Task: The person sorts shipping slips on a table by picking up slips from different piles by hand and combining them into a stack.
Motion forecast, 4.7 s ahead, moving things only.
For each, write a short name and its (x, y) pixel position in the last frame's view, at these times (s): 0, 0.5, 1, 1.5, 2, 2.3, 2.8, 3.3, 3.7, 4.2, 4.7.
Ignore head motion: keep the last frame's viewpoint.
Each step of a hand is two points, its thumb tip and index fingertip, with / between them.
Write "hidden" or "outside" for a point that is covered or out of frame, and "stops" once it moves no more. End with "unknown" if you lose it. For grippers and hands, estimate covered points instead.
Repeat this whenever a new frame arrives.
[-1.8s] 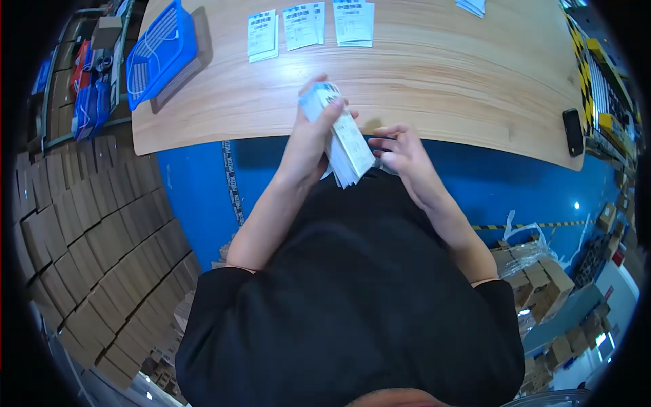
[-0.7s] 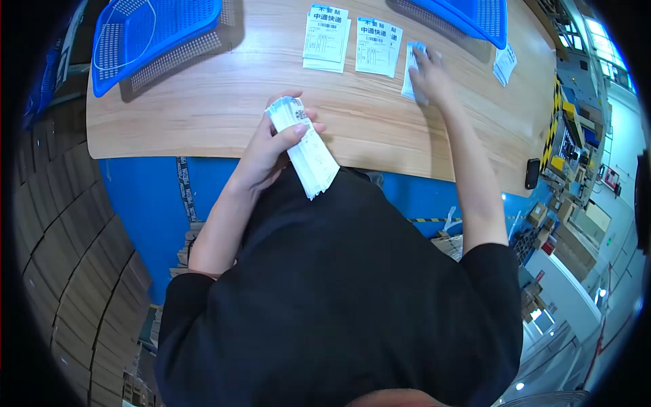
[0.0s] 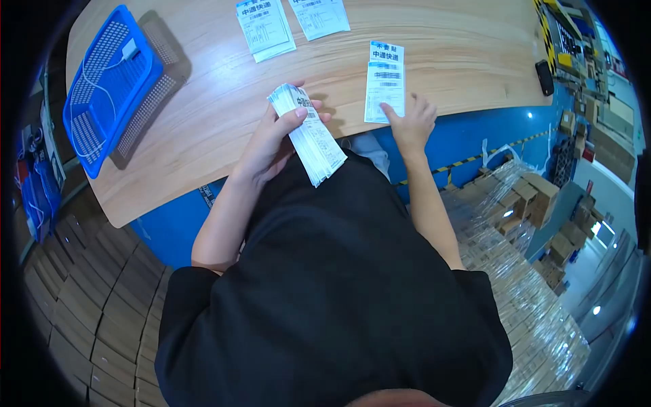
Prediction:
thick stack of shipping slips: (308, 135) (307, 138) (310, 137) (310, 138) (309, 138) (310, 137) (310, 132) (310, 124) (312, 126) (300, 102) (316, 80)
white shipping slip: (384, 94) (438, 101) (438, 100) (438, 100) (438, 100) (438, 100) (436, 104) (399, 112) (359, 128) (376, 131) (365, 136)
white shipping slip: hidden (387, 96) (389, 96) (359, 112) (350, 111) (350, 111) (350, 111) (350, 111) (343, 92) (352, 124) hidden
white shipping slip: (387, 54) (392, 57) (392, 57) (392, 57) (388, 73) (393, 97) (393, 97) (394, 81) (345, 99) (360, 102) hidden
left hand: (304, 108)/(302, 86) (303, 110)/(302, 90) (304, 110)/(303, 86) (307, 110)/(305, 88) (304, 109)/(302, 89) (303, 108)/(302, 88) (302, 102)/(301, 84) (302, 97)/(303, 82) (309, 100)/(312, 89) (284, 77)/(284, 66) (282, 57)/(315, 60)
right hand: (384, 108)/(415, 95) (437, 110)/(450, 106) (392, 114)/(388, 122) (365, 130)/(364, 129) (389, 120)/(394, 98) (398, 138)/(408, 123) (439, 127)/(437, 128) (406, 124)/(406, 121) (372, 138)/(367, 132) (384, 138)/(378, 128) (377, 142)/(367, 124)

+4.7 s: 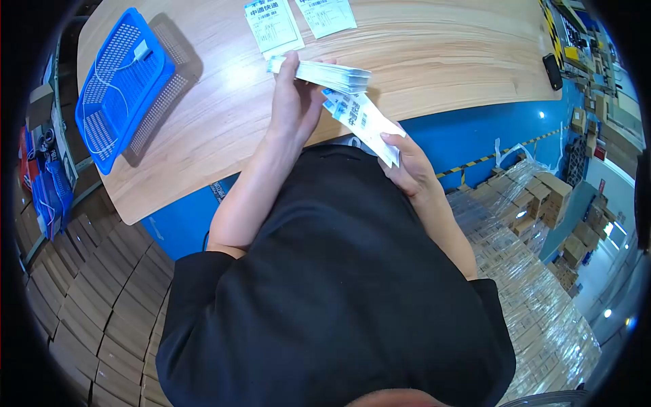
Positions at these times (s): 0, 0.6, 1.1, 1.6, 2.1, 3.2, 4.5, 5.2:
thick stack of shipping slips: (321, 74) (331, 85) (342, 128) (345, 115) (343, 116) (369, 116) (301, 153) (297, 133)
white shipping slip: (371, 127) (358, 139) hidden hidden hidden hidden hidden hidden
white shipping slip: (327, 12) (327, 12) (327, 12) (327, 12) (327, 12) (327, 12) (316, 10) (343, 92)
left hand: (288, 53)/(320, 56) (290, 49)/(307, 39) (342, 62)/(348, 61) (321, 45)/(344, 50) (371, 64)/(345, 38) (389, 128)/(365, 45) (273, 112)/(304, 102) (272, 92)/(307, 83)
right hand: (384, 135)/(374, 118) (370, 124)/(346, 110) (344, 132)/(352, 108) (332, 142)/(355, 75) (328, 149)/(353, 67) (353, 174)/(367, 88) (332, 11)/outside (373, 100)/(366, 75)

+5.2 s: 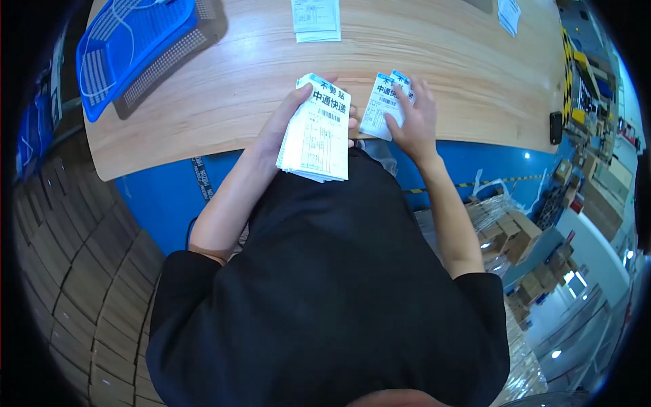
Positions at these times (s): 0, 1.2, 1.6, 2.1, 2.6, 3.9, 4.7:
thick stack of shipping slips: (317, 129) (332, 123) (336, 121) (337, 123) (345, 123) (363, 113) (342, 106)
white shipping slip: (384, 107) (446, 123) (477, 131) (477, 131) (458, 120) (435, 92) (435, 92)
white shipping slip: (404, 84) (395, 109) (396, 115) (437, 122) (425, 134) (427, 123) (427, 123)
left hand: (308, 81)/(338, 81) (339, 85)/(353, 86) (342, 82)/(356, 88) (339, 84)/(352, 80) (350, 90)/(346, 72) (389, 111)/(357, 58) (342, 103)/(357, 94)
right hand: (392, 114)/(394, 89) (428, 140)/(423, 148) (390, 136)/(382, 144) (436, 140)/(431, 152) (432, 149)/(427, 141) (341, 164)/(376, 91) (440, 116)/(457, 104)

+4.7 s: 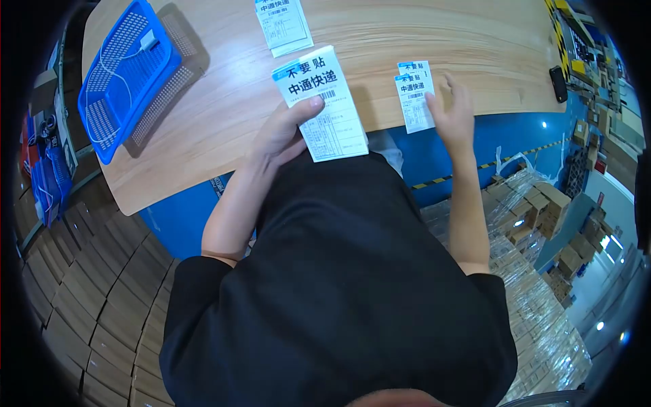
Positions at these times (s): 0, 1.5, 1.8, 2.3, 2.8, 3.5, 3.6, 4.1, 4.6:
thick stack of shipping slips: (321, 105) (342, 132) (337, 130) (289, 137) (267, 153) (304, 129) (306, 129) (302, 132) (300, 135)
white shipping slip: (284, 23) (284, 23) (284, 23) (282, 30) (299, 69) (347, 112) (347, 113) (393, 101) (393, 100)
left hand: (318, 101)/(336, 90) (322, 106)/(351, 107) (312, 107)/(348, 101) (261, 123)/(292, 111) (238, 146)/(265, 130) (289, 111)/(313, 110) (292, 110)/(315, 111) (288, 113)/(308, 113) (287, 120)/(307, 119)
right hand: (431, 94)/(446, 79) (354, 158)/(358, 147) (364, 91)/(380, 47) (290, 16)/outside (308, 68)/(287, 53) (363, 135)/(366, 143) (369, 134)/(369, 142) (424, 122)/(415, 126) (350, 137)/(349, 145)

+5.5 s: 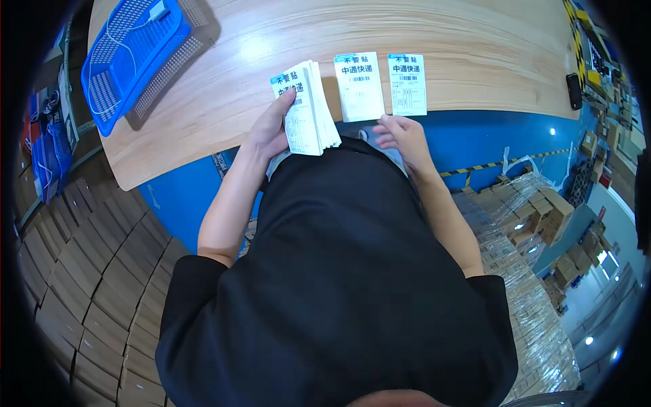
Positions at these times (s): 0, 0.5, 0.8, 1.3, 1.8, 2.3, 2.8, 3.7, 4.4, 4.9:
thick stack of shipping slips: (305, 108) (321, 104) (326, 104) (304, 108) (309, 112) (322, 114) (312, 115) (347, 106) (399, 132) (416, 129)
white shipping slip: (408, 84) (392, 86) (358, 90) hidden hidden hidden hidden hidden hidden hidden
white shipping slip: (359, 88) (359, 88) (359, 87) (358, 87) (381, 94) (359, 103) hidden hidden hidden hidden
left hand: (291, 90)/(311, 90) (300, 83)/(333, 83) (304, 84)/(339, 78) (280, 89)/(316, 75) (276, 90)/(316, 86) (289, 94)/(327, 83) (280, 93)/(320, 88) (330, 86)/(351, 82) (416, 112)/(406, 34) (447, 120)/(449, 89)
right hand: (384, 117)/(376, 123) (407, 120)/(403, 123) (368, 137)/(368, 133) (373, 113)/(370, 127) (392, 121)/(387, 129) (361, 154)/(369, 143) (375, 105)/(367, 124) (407, 111)/(395, 98) (416, 118)/(376, 93) (434, 110)/(419, 93)

